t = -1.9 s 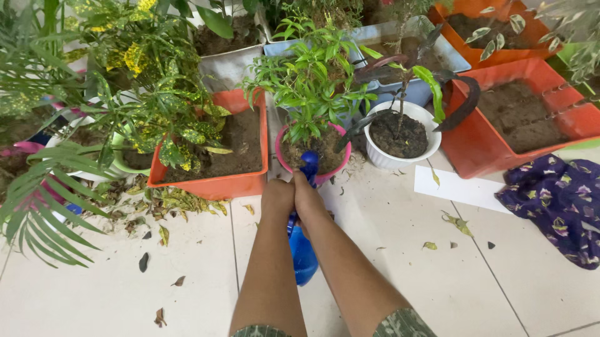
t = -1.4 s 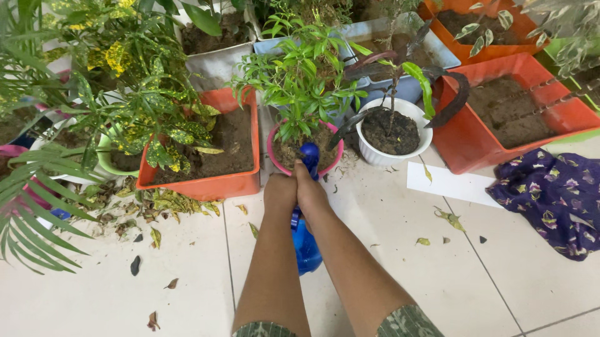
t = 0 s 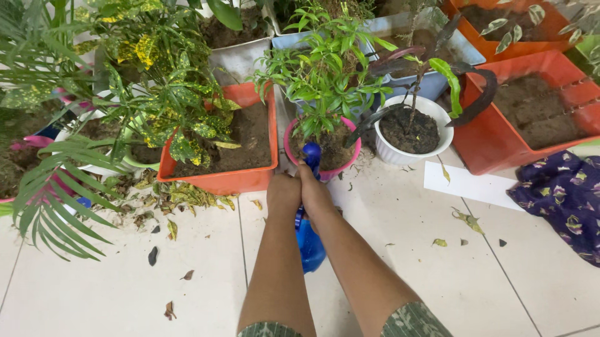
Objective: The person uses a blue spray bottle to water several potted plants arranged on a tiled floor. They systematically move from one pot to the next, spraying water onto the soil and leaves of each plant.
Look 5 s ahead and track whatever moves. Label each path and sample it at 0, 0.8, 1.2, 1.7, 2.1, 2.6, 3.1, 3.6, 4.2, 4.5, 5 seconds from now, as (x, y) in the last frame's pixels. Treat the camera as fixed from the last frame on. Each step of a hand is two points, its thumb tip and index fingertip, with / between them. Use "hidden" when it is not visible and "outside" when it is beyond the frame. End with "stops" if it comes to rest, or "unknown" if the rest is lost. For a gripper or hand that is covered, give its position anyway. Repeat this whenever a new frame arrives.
blue spray bottle: (307, 234) (307, 234) (306, 230) (305, 231) (306, 226) (306, 230) (309, 237) (316, 230) (324, 227) stops
left hand: (299, 169)/(290, 181) (298, 169)/(285, 173) (296, 167)/(286, 183) (292, 168)/(286, 182) (293, 165)/(287, 176) (294, 165)/(283, 175) (293, 173)/(282, 187) (305, 168)/(296, 179) (318, 165)/(310, 175) stops
right hand: (302, 164)/(294, 184) (300, 164)/(291, 180) (297, 160)/(289, 180) (294, 161)/(292, 184) (296, 161)/(289, 178) (295, 160)/(290, 184) (295, 167)/(286, 188) (308, 163)/(303, 184) (320, 158)/(315, 177) stops

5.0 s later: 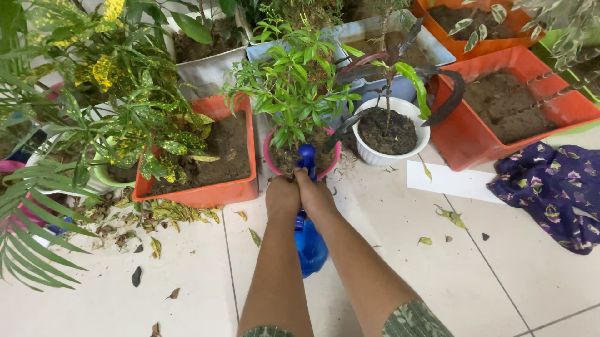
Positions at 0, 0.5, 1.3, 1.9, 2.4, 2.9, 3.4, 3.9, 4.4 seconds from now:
left hand: (298, 172)/(293, 184) (298, 168)/(292, 179) (293, 173)/(287, 185) (290, 173)/(282, 185) (289, 174)/(278, 183) (295, 168)/(286, 184) (303, 165)/(294, 181) stops
right hand: (299, 168)/(297, 187) (299, 164)/(293, 185) (294, 169)/(292, 190) (292, 170)/(289, 194) (292, 172)/(286, 191) (296, 163)/(296, 175) (299, 164)/(300, 183) stops

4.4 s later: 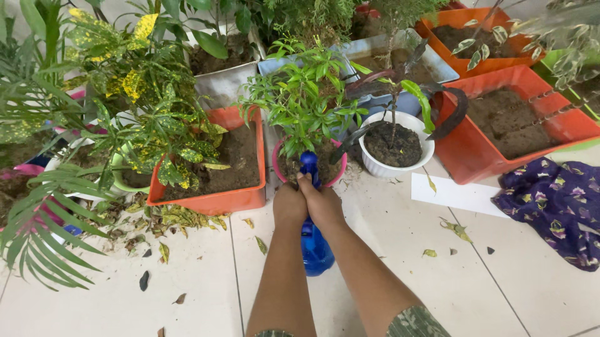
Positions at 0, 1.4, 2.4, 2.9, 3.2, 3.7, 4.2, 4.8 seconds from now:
left hand: (306, 176)/(298, 190) (309, 180)/(300, 190) (301, 177)/(293, 192) (300, 178)/(294, 194) (314, 177)/(304, 189) (324, 176)/(312, 188) (318, 173)/(309, 190) (316, 170)/(305, 189)
right hand: (300, 175)/(306, 192) (308, 174)/(310, 198) (298, 175)/(303, 193) (296, 176)/(302, 194) (307, 176)/(312, 201) (315, 175)/(320, 198) (312, 171)/(319, 200) (311, 170)/(317, 200)

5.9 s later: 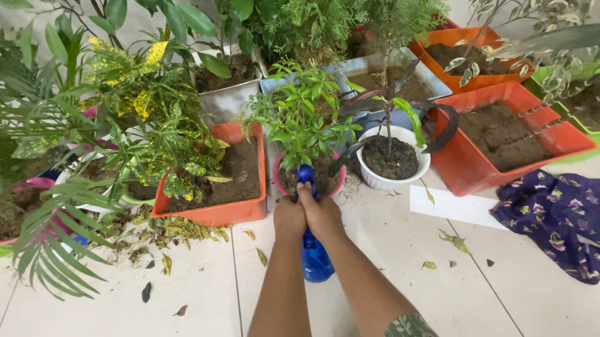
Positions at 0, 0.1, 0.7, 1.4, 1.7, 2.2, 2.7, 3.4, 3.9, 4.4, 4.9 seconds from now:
blue spray bottle: (313, 248) (313, 249) (315, 251) (315, 248) (311, 248) (300, 246) (271, 255) (197, 257) (198, 264) (237, 262) (232, 263)
left hand: (304, 188)/(297, 201) (303, 186)/(298, 204) (304, 185)/(295, 201) (299, 188)/(300, 206) (293, 187)/(291, 203) (285, 186)/(284, 203) (258, 189)/(253, 206) (226, 196)/(223, 213) (225, 201)/(222, 212) (222, 198)/(218, 210) (218, 198)/(212, 209)
right hand: (301, 185)/(304, 202) (300, 185)/(302, 202) (302, 186)/(307, 201) (291, 184)/(309, 195) (285, 186)/(299, 202) (276, 184)/(287, 197) (251, 185)/(260, 204) (218, 198)/(231, 210) (216, 200)/(213, 208) (215, 197)/(224, 206) (212, 193)/(219, 205)

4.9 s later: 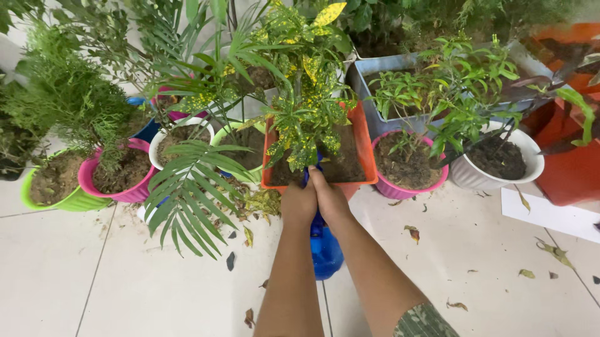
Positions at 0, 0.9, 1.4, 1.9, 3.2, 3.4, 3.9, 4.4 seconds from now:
blue spray bottle: (322, 241) (333, 235) (348, 230) (359, 227) (363, 222) (362, 224) stops
left hand: (313, 174)/(298, 186) (335, 189)/(320, 199) (369, 181)/(347, 179) (388, 136)/(376, 123) (371, 138)/(373, 115) (369, 149)/(375, 120) (362, 181)/(363, 171) (375, 173)/(360, 161)
right hand: (313, 169)/(309, 182) (342, 191)/(335, 208) (356, 209)/(349, 216) (356, 203)/(353, 217) (351, 201)/(366, 213) (351, 196)/(366, 212) (359, 203)/(365, 212) (356, 201)/(367, 196)

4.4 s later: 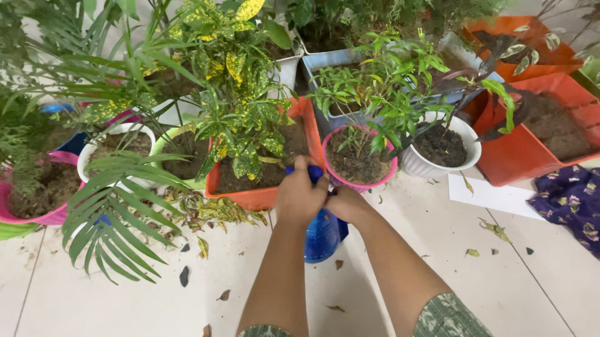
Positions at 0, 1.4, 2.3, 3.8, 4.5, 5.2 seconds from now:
blue spray bottle: (321, 228) (325, 227) (307, 246) (255, 265) (260, 254) (260, 252)
left hand: (328, 174)/(312, 163) (341, 196)/(323, 186) (302, 167)/(290, 197) (242, 189)/(240, 210) (247, 175)/(233, 162) (246, 183)/(244, 201)
right hand: (316, 202)/(328, 195) (329, 216)/(333, 214) (300, 166)/(290, 182) (231, 193)/(233, 206) (239, 185)/(242, 201) (239, 189)/(242, 199)

